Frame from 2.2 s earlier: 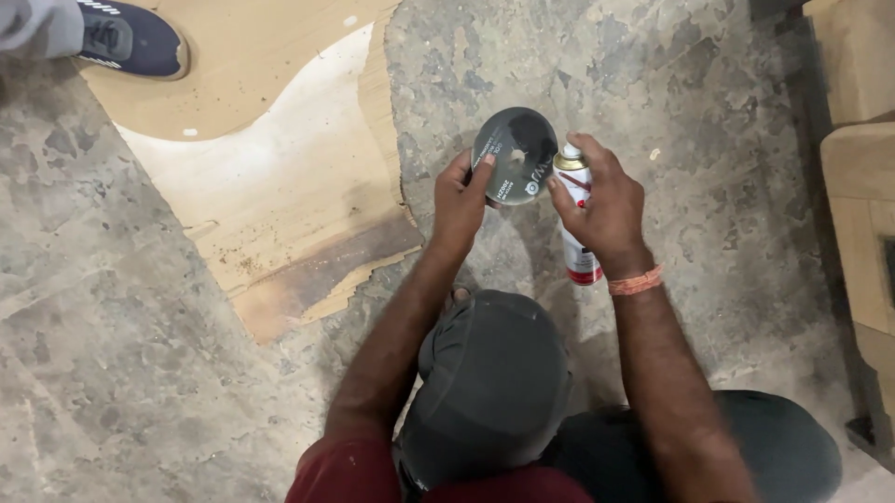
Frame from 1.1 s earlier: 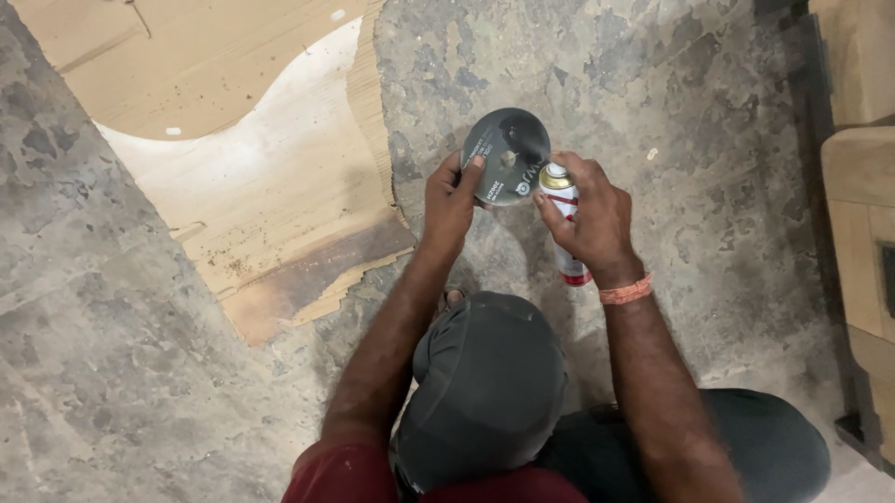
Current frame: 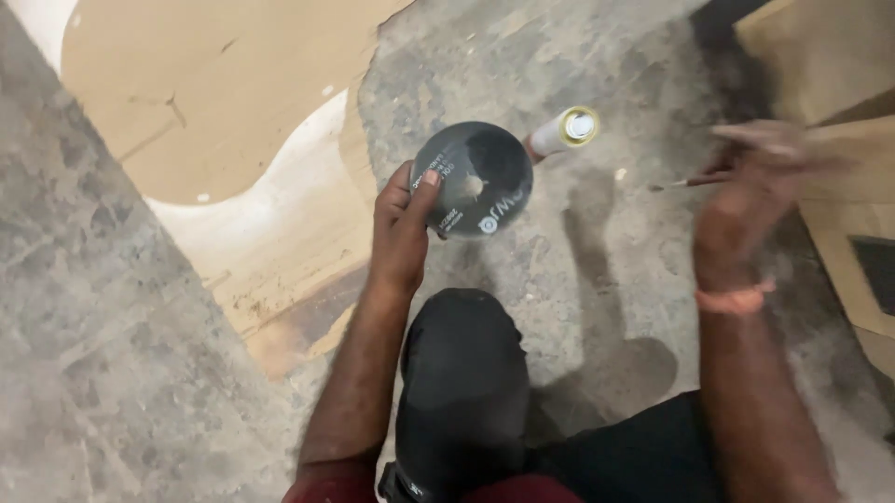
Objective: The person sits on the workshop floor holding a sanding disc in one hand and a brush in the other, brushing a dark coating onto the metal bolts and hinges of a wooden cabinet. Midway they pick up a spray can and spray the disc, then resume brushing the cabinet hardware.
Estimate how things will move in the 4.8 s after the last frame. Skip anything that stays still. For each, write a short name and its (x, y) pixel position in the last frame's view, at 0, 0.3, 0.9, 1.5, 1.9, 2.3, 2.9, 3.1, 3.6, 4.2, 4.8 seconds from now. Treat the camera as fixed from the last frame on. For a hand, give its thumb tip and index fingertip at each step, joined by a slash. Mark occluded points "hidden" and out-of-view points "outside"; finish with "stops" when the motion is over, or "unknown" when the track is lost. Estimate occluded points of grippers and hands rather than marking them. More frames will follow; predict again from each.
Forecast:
dark grey sanding disc: (471, 180) (605, 224) (707, 261) (707, 250) (695, 242) (662, 236) (691, 230) (715, 242) (747, 263) (711, 291) (737, 300)
thin red-handled paintbrush: (727, 176) outside outside outside outside outside outside outside outside outside outside
left hand: (430, 175)/(445, 166) (569, 210)/(574, 202) (694, 238)/(689, 208) (696, 224)/(690, 194) (682, 221)/(676, 189) (656, 209)/(653, 181) (693, 201)/(688, 171) (733, 208)/(724, 180) (756, 228)/(753, 201) (720, 247)/(721, 237) (757, 258)/(754, 250)
right hand: (769, 160)/(721, 145) outside (834, 313)/(855, 313) (852, 295)/(867, 302) outside (824, 288)/(844, 289) (865, 300)/(886, 309) outside outside outside outside

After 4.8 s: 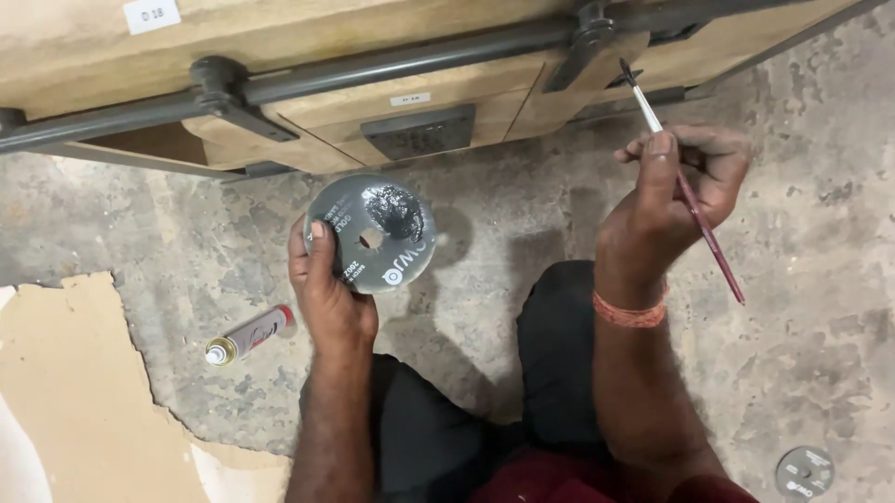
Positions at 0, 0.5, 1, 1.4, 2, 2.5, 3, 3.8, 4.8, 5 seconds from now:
dark grey sanding disc: (369, 235) (365, 237) (363, 239) stops
thin red-handled paintbrush: (682, 182) (670, 184) (667, 189) (665, 188) (661, 177) (664, 172) (654, 176) (647, 182) (657, 195) (656, 192)
left hand: (315, 225)/(323, 206) (312, 229)/(318, 211) (311, 230)/(315, 213) (311, 233)/(316, 217) (306, 241)/(310, 224) (306, 241)/(310, 222) (304, 243)/(308, 227) (301, 246)/(309, 230) (305, 239)/(312, 223) (305, 239)/(311, 221)
right hand: (668, 134)/(684, 139) (652, 144)/(672, 142) (650, 149)/(662, 157) (648, 149)/(664, 149) (643, 136)/(654, 143) (648, 128)/(662, 133) (634, 132)/(649, 137) (629, 137)/(642, 143) (641, 147)/(655, 153) (641, 143)/(651, 151)

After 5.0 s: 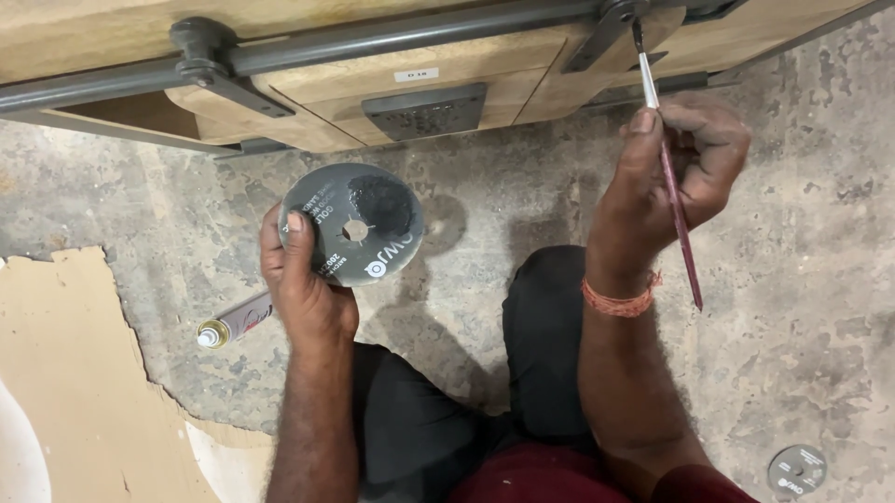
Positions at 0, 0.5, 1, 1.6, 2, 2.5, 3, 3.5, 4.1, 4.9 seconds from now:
thin red-handled paintbrush: (668, 166) (664, 168) (665, 165) (662, 173) (677, 174) (677, 181) (676, 180) (682, 182) (679, 183) (671, 177)
right hand: (654, 112)/(665, 121) (645, 110)/(658, 118) (649, 113)/(660, 120) (643, 118)/(656, 126) (665, 119)/(675, 132) (667, 125)/(677, 135) (666, 126)/(673, 136) (669, 126)/(682, 139) (669, 129)/(678, 139) (657, 124)/(665, 140)

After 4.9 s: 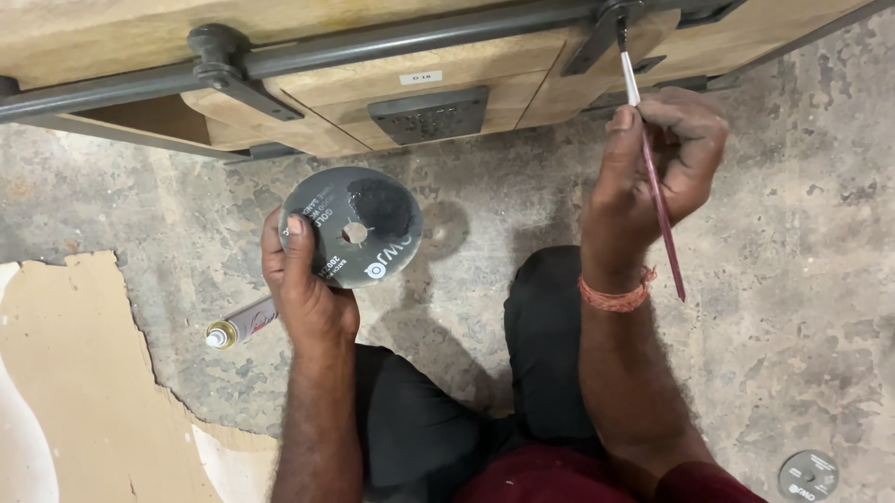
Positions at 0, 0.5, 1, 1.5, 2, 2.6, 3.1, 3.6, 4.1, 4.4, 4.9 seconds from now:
dark grey sanding disc: (352, 229) (347, 231) (344, 233) (342, 235) (335, 249) (326, 263) (335, 253) (347, 241) (351, 237) stops
thin red-handled paintbrush: (652, 161) (650, 158) (651, 151) (641, 136) (639, 163) (453, 270) (623, 107) (632, 95) (613, 94) stops
left hand: (292, 223)/(297, 204) (287, 226)/(294, 210) (283, 228)/(291, 211) (282, 235)/(288, 217) (277, 252)/(278, 233) (274, 260)/(278, 237) (282, 251)/(285, 232) (294, 237)/(301, 223) (302, 231)/(304, 217) (298, 230)/(302, 216) (303, 224)/(308, 211)
right hand: (632, 108)/(641, 124) (633, 108)/(644, 114) (631, 101)/(638, 113) (618, 89)/(626, 101) (611, 109)/(624, 110) (385, 274)/(399, 264) (598, 82)/(613, 86) (617, 65)/(631, 64) (589, 64)/(603, 65) (592, 68)/(602, 71) (602, 64)/(611, 71)

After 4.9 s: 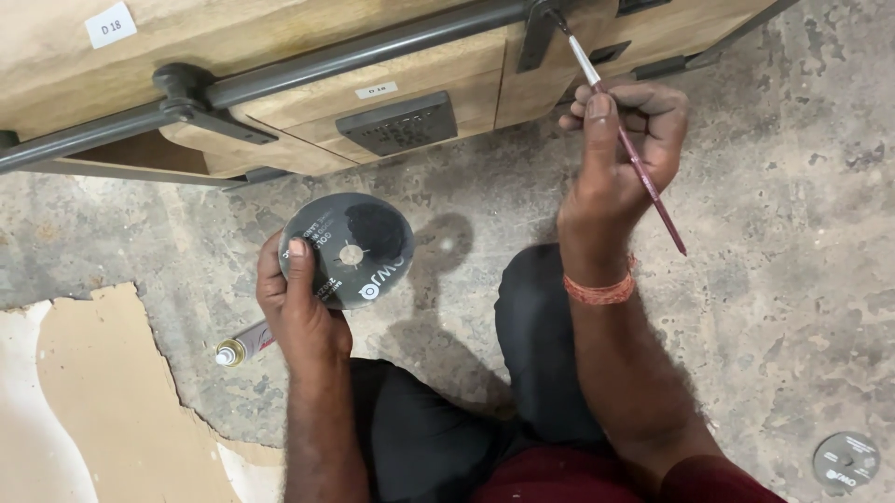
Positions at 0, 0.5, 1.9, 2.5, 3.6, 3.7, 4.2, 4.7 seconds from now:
dark grey sanding disc: (348, 253) (354, 248) (341, 254) (292, 303) (264, 328) (261, 340) (334, 309) (312, 303)
thin red-handled paintbrush: (620, 133) (636, 143) (650, 164) (345, 362) (300, 316) (318, 319) (519, 365) (503, 265)
left hand: (294, 242)/(302, 228) (301, 237)/(309, 224) (285, 249)/(294, 227) (245, 306)/(250, 280) (221, 333)/(228, 306) (220, 343)/(231, 316) (288, 305)/(303, 280) (266, 308)/(276, 286)
right hand: (603, 97)/(612, 104) (623, 104)/(636, 105) (628, 106)/(653, 113) (310, 348)/(302, 337) (294, 328)/(313, 315) (300, 320)/(312, 293) (449, 292)/(495, 282) (434, 195)/(468, 202)

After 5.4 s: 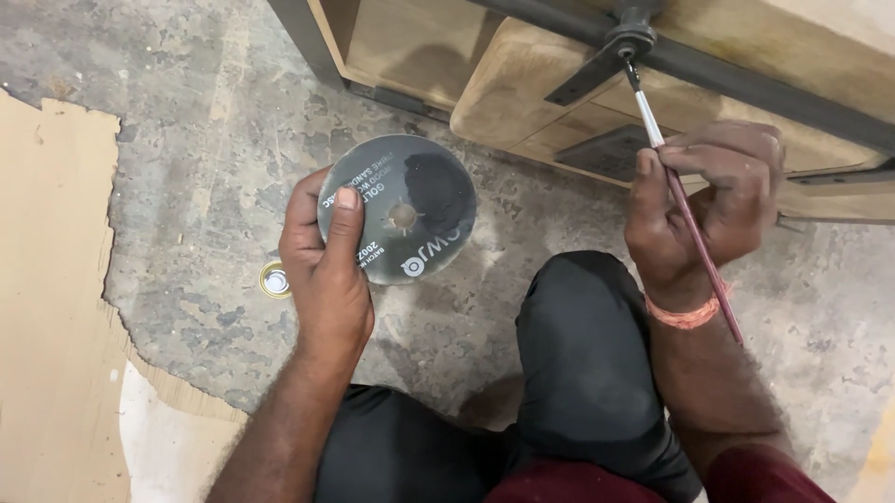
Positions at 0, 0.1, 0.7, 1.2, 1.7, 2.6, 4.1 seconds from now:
dark grey sanding disc: (399, 211) (398, 212) (398, 214) (396, 214) (394, 214) (399, 209) (433, 195)
thin red-handled paintbrush: (685, 205) (686, 206) (685, 206) (669, 193) (667, 189) (666, 179) (622, 260)
left hand: (345, 192)/(355, 178) (344, 194)/(355, 179) (346, 196)/(354, 180) (344, 195)/(353, 180) (343, 198)/(351, 178) (350, 195)/(358, 175) (388, 172)/(398, 147)
right hand: (642, 147)/(675, 157) (646, 153)/(679, 163) (647, 147)/(678, 158) (627, 139)/(658, 147) (627, 134)/(657, 143) (624, 123)/(658, 134) (537, 243)/(554, 239)

